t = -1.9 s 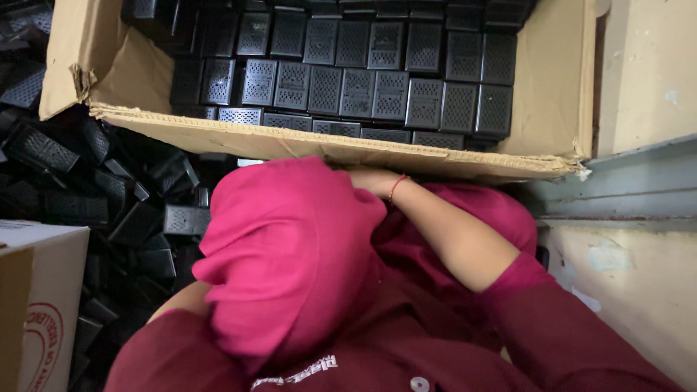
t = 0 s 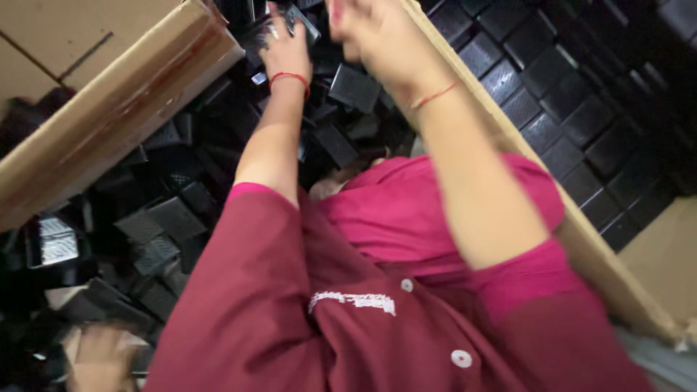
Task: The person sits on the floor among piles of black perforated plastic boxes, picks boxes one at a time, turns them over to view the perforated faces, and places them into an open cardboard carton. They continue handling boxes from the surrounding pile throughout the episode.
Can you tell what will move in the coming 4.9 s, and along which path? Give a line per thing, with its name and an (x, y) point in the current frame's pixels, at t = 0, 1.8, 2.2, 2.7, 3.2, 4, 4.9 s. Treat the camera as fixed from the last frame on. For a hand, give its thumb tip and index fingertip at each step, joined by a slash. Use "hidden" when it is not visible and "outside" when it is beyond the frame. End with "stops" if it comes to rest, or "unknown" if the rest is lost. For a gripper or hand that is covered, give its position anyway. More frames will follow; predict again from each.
black perforated plastic box: hidden (397, 71) (380, 32) outside (392, 5) (476, 27) (500, 142)
left hand: (299, 41)/outside (401, 110)/(409, 59) (391, 92)/(355, 26) (274, 20)/outside (388, 45)/outside (380, 65)/outside (380, 220)/(398, 187)

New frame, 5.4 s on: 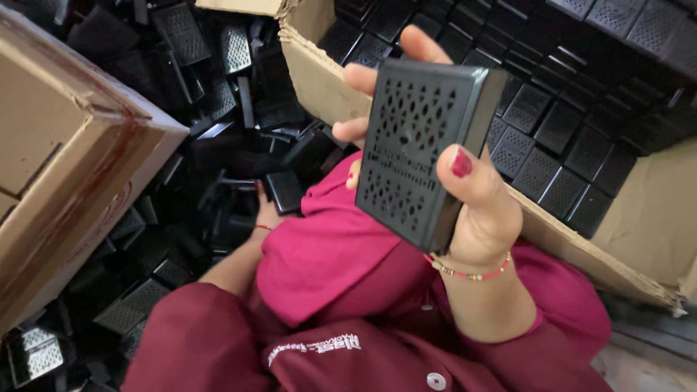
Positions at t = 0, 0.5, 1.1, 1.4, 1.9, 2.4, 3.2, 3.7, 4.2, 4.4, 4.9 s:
black perforated plastic box: (423, 152) (416, 138) (420, 124) (411, 130) (270, 132) (280, 129) (314, 143) (342, 121) (351, 124) (347, 128) (344, 129)
black perforated plastic lid: hidden hidden hidden (270, 184) (258, 135) (258, 131) (304, 150) (332, 130) (340, 133) (338, 138) (335, 138)
left hand: (301, 227)/(311, 203) (297, 228)/(306, 209) (263, 216)/(260, 212) (273, 192)/(265, 178) (233, 119)/(278, 91) (279, 146)/(249, 82) (317, 142)/(284, 94) (331, 114)/(317, 78) (342, 117)/(328, 74) (339, 123)/(323, 77) (342, 132)/(315, 76)
right hand: (452, 159)/(415, 50) (451, 153)/(411, 44) (439, 99)/(414, 75) (401, 133)/(405, 83) (267, 162)/(254, 103) (284, 139)/(276, 88) (309, 146)/(289, 102) (331, 131)/(309, 89) (340, 133)/(318, 81) (337, 137)/(311, 85) (335, 144)/(315, 88)

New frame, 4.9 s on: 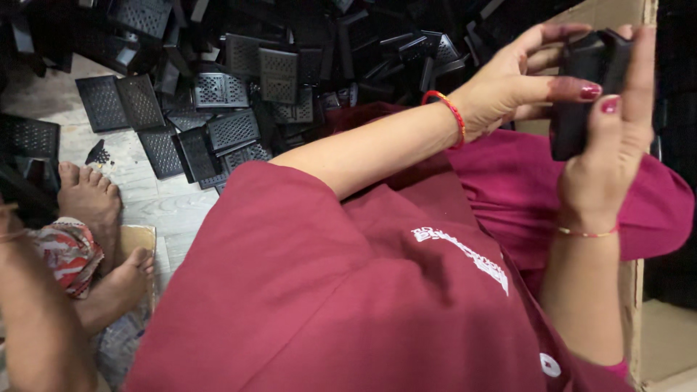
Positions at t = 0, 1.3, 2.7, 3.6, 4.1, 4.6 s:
black perforated plastic box: hidden hidden hidden (555, 113) (526, 105) hidden
left hand: (577, 94)/(584, 28) (369, 19)/outside (387, 96)/(391, 63) (449, 70)/(457, 53) (530, 90)/(535, 75) outside
right hand: (606, 97)/(642, 37) (570, 111)/(598, 82) (498, 140)/(540, 110) (552, 119)/(552, 93) (511, 132)/(539, 98) (520, 141)/(543, 111)

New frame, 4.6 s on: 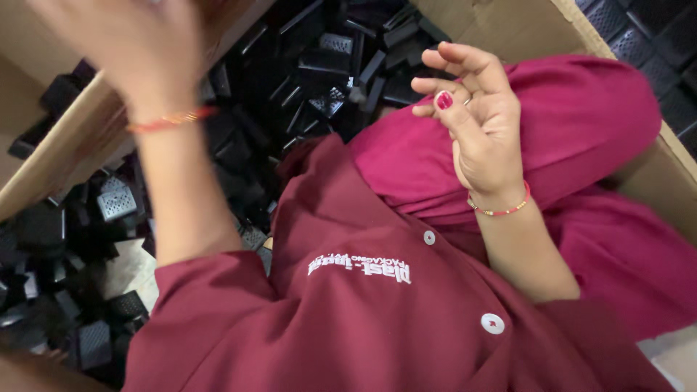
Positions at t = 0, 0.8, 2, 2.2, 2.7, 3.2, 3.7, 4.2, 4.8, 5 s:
black perforated plastic box: hidden (407, 55) (494, 67) (481, 71) (497, 53) (503, 16) (503, 40) (501, 46) (471, 60) (447, 80)
black perforated plastic lid: hidden hidden hidden (374, 29) (453, 31) (474, 12) (479, 30) (478, 35) (445, 45) hidden
left hand: (171, 7)/outside (387, 19)/(387, 16) (367, 35)/(368, 31) (364, 35)/(366, 26) (406, 34)/outside (503, 79)/outside (506, 99)/outside (503, 115)/outside (499, 95)/outside (464, 13)/outside
right hand: (443, 96)/(448, 51) (426, 123)/(467, 47) (538, 78)/(495, 48) (499, 100)/(501, 50) (454, 92)/(513, 41) (501, 82)/outside (514, 95)/(544, 26) (511, 109)/(550, 32) (463, 114)/(494, 33) (445, 119)/(457, 63)

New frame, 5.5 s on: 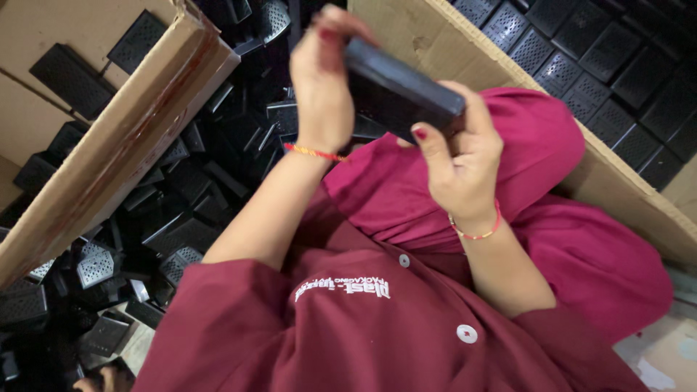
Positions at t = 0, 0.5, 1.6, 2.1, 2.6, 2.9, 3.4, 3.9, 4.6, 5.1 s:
black perforated plastic box: hidden hidden (443, 98) (508, 99) (504, 83) (478, 75) (456, 69) (420, 99) (442, 86) (435, 86)
black perforated plastic lid: hidden hidden hidden hidden hidden (321, 102) (422, 62) (378, 79) (421, 79) hidden
right hand: (418, 123)/(432, 88) (430, 116)/(471, 59) (506, 133)/(500, 56) (536, 114)/(488, 83) (538, 103)/(485, 68) (519, 99)/(475, 71) (478, 98)/(466, 61) (437, 132)/(432, 76) (463, 137)/(472, 75) (449, 132)/(462, 71)

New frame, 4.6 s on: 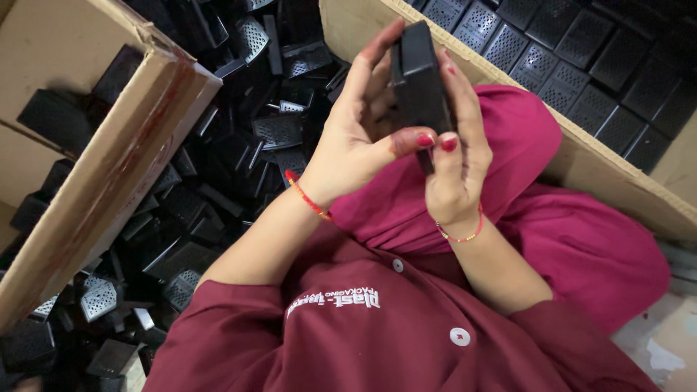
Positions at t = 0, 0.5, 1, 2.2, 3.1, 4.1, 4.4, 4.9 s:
black perforated plastic box: (420, 89) (414, 90) (386, 110) hidden hidden hidden hidden hidden
black perforated plastic lid: hidden hidden hidden hidden (289, 101) (479, 112) (463, 109) (443, 133)
black perforated plastic box: hidden hidden hidden hidden hidden hidden (268, 99) (313, 91)
left hand: (427, 142)/(389, 33) (419, 126)/(381, 29) (350, 93)/(341, 67) (34, 78)/(35, 60) (299, 102)/(298, 87) (283, 134)/(280, 124) (297, 122)/(288, 100) (318, 102)/(313, 92)
right hand: (446, 137)/(448, 76) (432, 134)/(438, 73) (386, 148)/(398, 103) (399, 134)/(427, 83) (408, 137)/(448, 78) (470, 141)/(479, 51) (473, 110)/(477, 53) (459, 130)/(438, 54)

